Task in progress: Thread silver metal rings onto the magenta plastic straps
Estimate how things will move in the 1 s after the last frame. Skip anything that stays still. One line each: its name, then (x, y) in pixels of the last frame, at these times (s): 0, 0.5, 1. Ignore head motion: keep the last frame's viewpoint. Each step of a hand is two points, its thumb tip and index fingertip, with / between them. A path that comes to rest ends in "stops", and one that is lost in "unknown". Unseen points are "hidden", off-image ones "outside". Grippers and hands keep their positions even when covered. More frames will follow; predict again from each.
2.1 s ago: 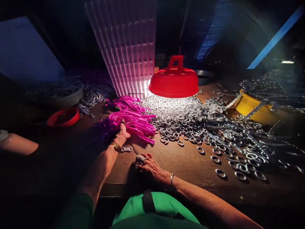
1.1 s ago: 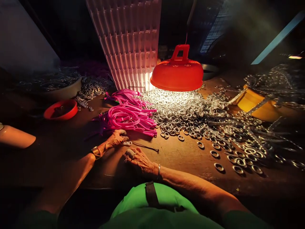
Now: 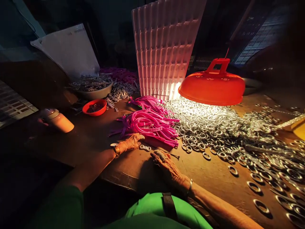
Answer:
small bunch of silver rings: (145, 148) (155, 154) (184, 174)
left hand: (139, 143)/(145, 140) (140, 145)/(144, 141) (154, 167)/(155, 168)
right hand: (158, 164)/(150, 153) (161, 162)/(153, 154) (190, 178)/(184, 169)

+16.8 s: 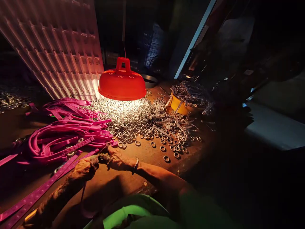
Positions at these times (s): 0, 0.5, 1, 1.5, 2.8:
magenta plastic strap: (87, 218) (87, 225) (108, 194) (105, 192) (99, 203)

